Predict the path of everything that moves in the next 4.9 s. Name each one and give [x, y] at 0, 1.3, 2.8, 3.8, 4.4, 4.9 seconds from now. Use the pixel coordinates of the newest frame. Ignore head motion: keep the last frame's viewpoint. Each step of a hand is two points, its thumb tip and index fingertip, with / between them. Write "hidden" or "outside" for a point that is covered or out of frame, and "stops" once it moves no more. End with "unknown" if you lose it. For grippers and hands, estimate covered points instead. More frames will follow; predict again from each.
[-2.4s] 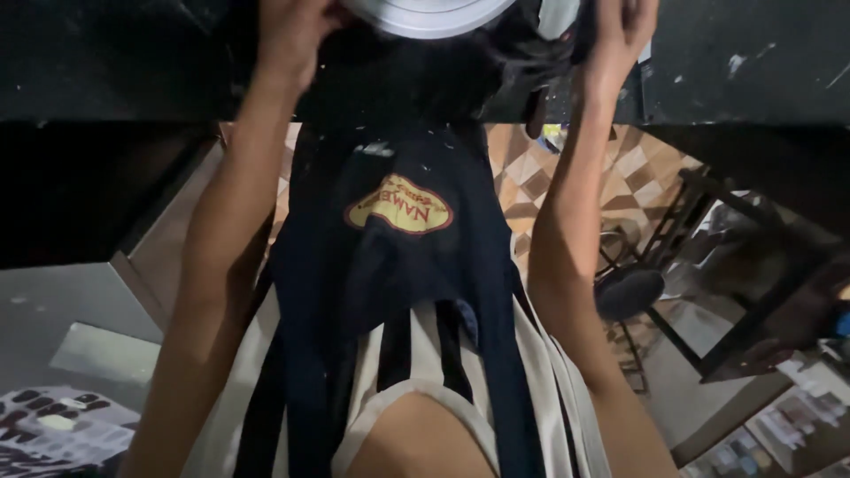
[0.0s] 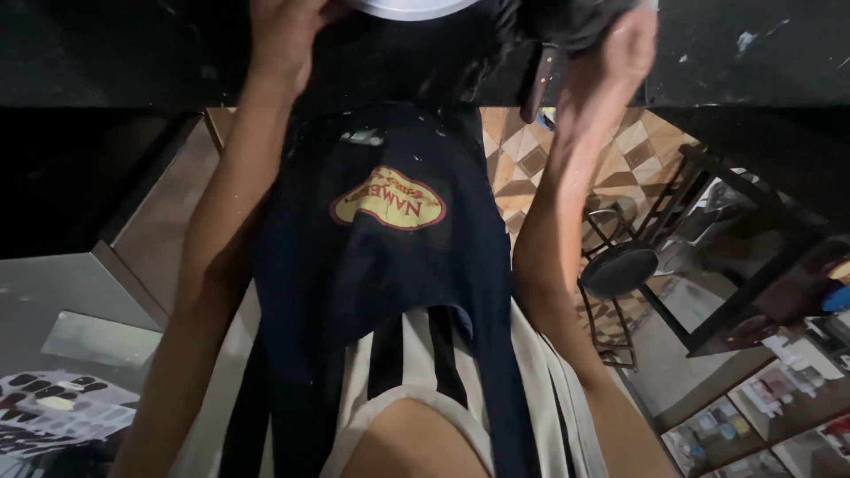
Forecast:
dark wiping cloth: [574, 20] [537, 20] hidden [548, 13] [479, 23] [510, 61]
right hand: [617, 23]/[617, 6] [558, 24]/outside unknown

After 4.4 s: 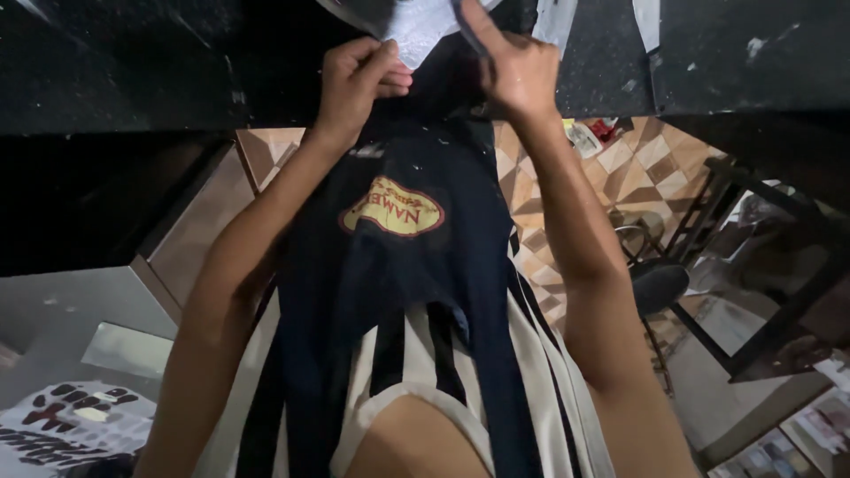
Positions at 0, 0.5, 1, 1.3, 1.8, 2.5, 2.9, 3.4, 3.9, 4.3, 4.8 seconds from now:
white frosted cake on square silver board: [405, 7] outside outside outside outside outside outside outside outside outside outside
round metal cake turntable: [398, 8] outside outside outside outside outside outside outside outside outside outside
long icing spatula with black handle: [648, 29] [648, 29] outside [646, 24] [531, 128] [609, 95] [552, 88] [484, 79] [457, 20] [457, 11] [458, 10]
dark wiping cloth: [471, 33] [503, 67] [503, 67] [516, 85] [510, 90] [393, 67] hidden hidden hidden hidden hidden
left hand: [391, 44]/[400, 62] [363, 29]/[371, 45] [429, 105]/[424, 78] [475, 96]/[471, 46] [503, 79]/[488, 75] [366, 64]/[359, 0] outside outside stops

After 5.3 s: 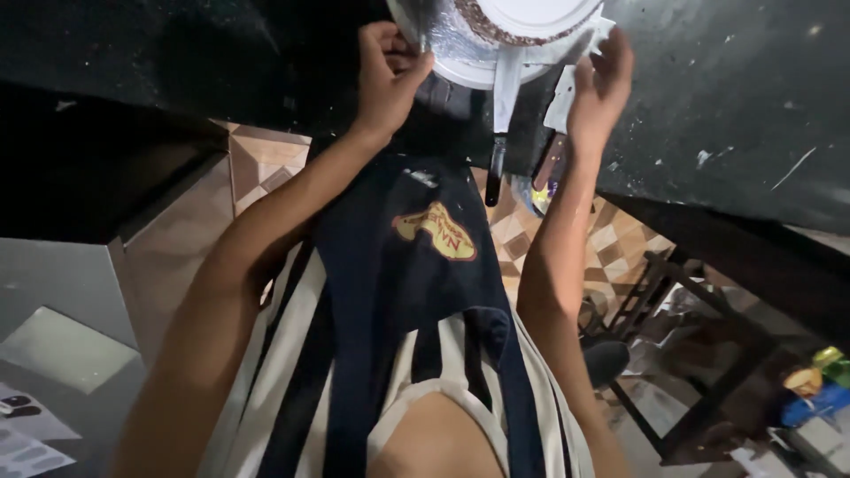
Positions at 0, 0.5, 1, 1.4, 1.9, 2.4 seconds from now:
white frosted cake on square silver board: [529, 7] [505, 27] [484, 40] [488, 51] [502, 50] [509, 39]
round metal cake turntable: [478, 46] [482, 56] [476, 67] [496, 75] [493, 65] [486, 54]
long icing spatula with black handle: [505, 93] [505, 93] [523, 111] [539, 108] [638, 152] [641, 107]
left hand: [429, 56]/[398, 29] [431, 46]/[421, 22] [442, 58]/[441, 15] [459, 58]/[466, 33] [460, 118]/[460, 92] [421, 94]/[421, 75]
right hand: [582, 64]/[611, 34] [576, 47]/[590, 47] [522, 110]/[552, 74] [530, 163]/[542, 117] [609, 195]/[626, 174] [601, 143]/[630, 124]

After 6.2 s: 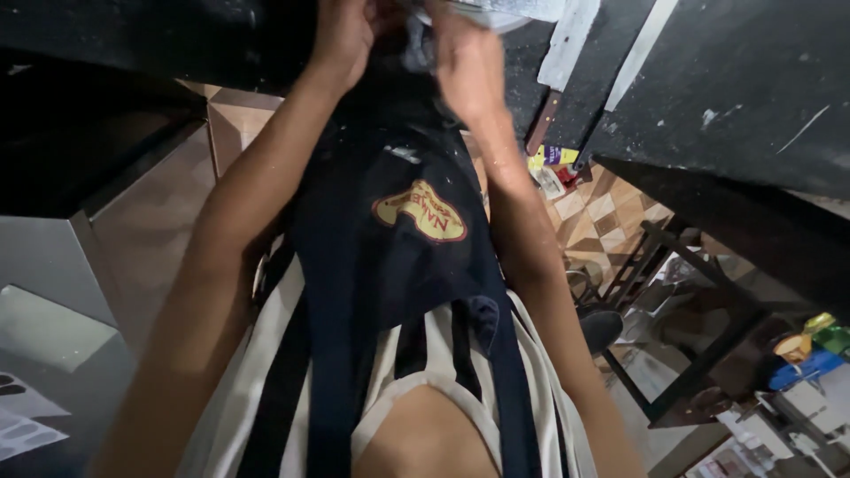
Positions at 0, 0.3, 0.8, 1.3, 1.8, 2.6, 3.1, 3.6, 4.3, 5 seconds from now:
white frosted cake on square silver board: [505, 4] outside outside outside outside outside outside outside outside outside
round metal cake turntable: [489, 13] outside outside outside outside outside stops
dark wiping cloth: [422, 46] [417, 74] [424, 70] stops
left hand: outside outside outside outside outside outside outside outside outside [421, 37]/[429, 24]
right hand: [449, 38]/outside [397, 88]/[396, 62] [492, 40]/[495, 46] [428, 74]/[435, 78] [512, 64]/[515, 60] outside outside outside outside [602, 80]/[616, 66]

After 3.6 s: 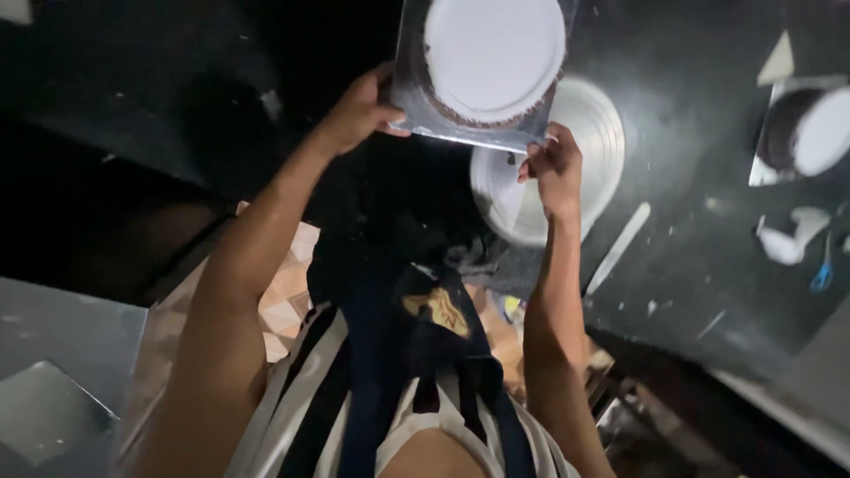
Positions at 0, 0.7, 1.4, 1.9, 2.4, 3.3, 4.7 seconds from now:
white frosted cake on square silver board: [491, 56] outside outside outside outside outside hidden
white frosted cake with chocolate sides on silver board: [814, 130] [814, 130] hidden hidden [769, 169] [724, 285] [567, 210]
left hand: [402, 116]/[409, 61] [299, 39]/[295, 2] [500, 248]/[503, 240] [591, 281]/[587, 269] [648, 257]/[645, 245] [613, 235]/[626, 219] [486, 210]/[500, 185]
right hand: [533, 147]/[539, 129] [444, 54]/[445, 33] [602, 287]/[610, 279] unknown

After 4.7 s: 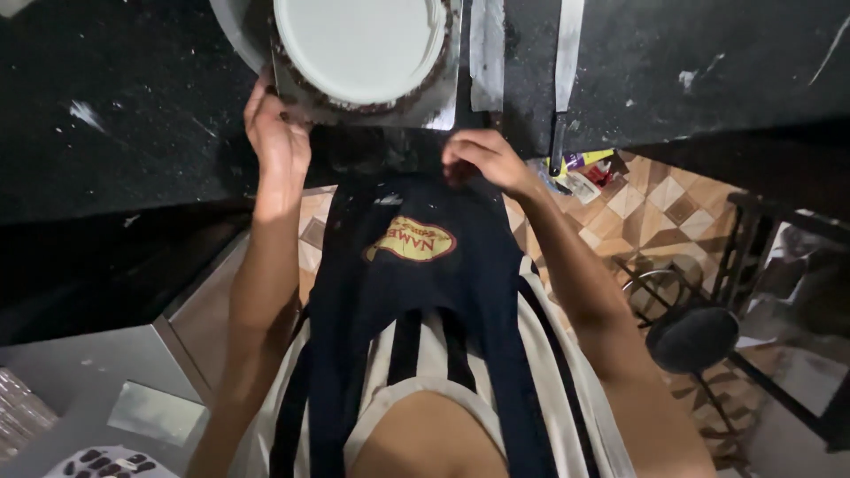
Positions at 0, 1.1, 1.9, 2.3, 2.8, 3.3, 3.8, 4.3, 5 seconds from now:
white frosted cake with chocolate sides on silver board: [361, 33] [318, 26] [324, 62] [336, 73] [333, 88] [327, 69] [333, 98] [341, 101] [339, 85]
round metal cake turntable: [252, 20] [337, 61] [333, 73] [333, 80] [336, 92] [340, 79] [352, 93] [339, 97] [346, 90]
broad knife with wooden handle: [486, 64] [480, 59] [435, 58] [433, 60] [430, 63] [427, 66] hidden hidden [437, 73]
left hand: [281, 96]/[278, 56] [289, 106]/[271, 83] [303, 109]/[300, 88] [309, 110]/[303, 91] [305, 123]/[298, 101] [295, 119]/[285, 87] [300, 120]/[287, 86] stops
right hand: [457, 146]/[451, 157] [477, 90]/[468, 90] [434, 64]/[427, 60] [434, 72]/[425, 79] [433, 84]/[426, 103] [427, 86]/[426, 52] [432, 84]/[422, 98] [432, 85]/[423, 101] [436, 88]/[431, 72]

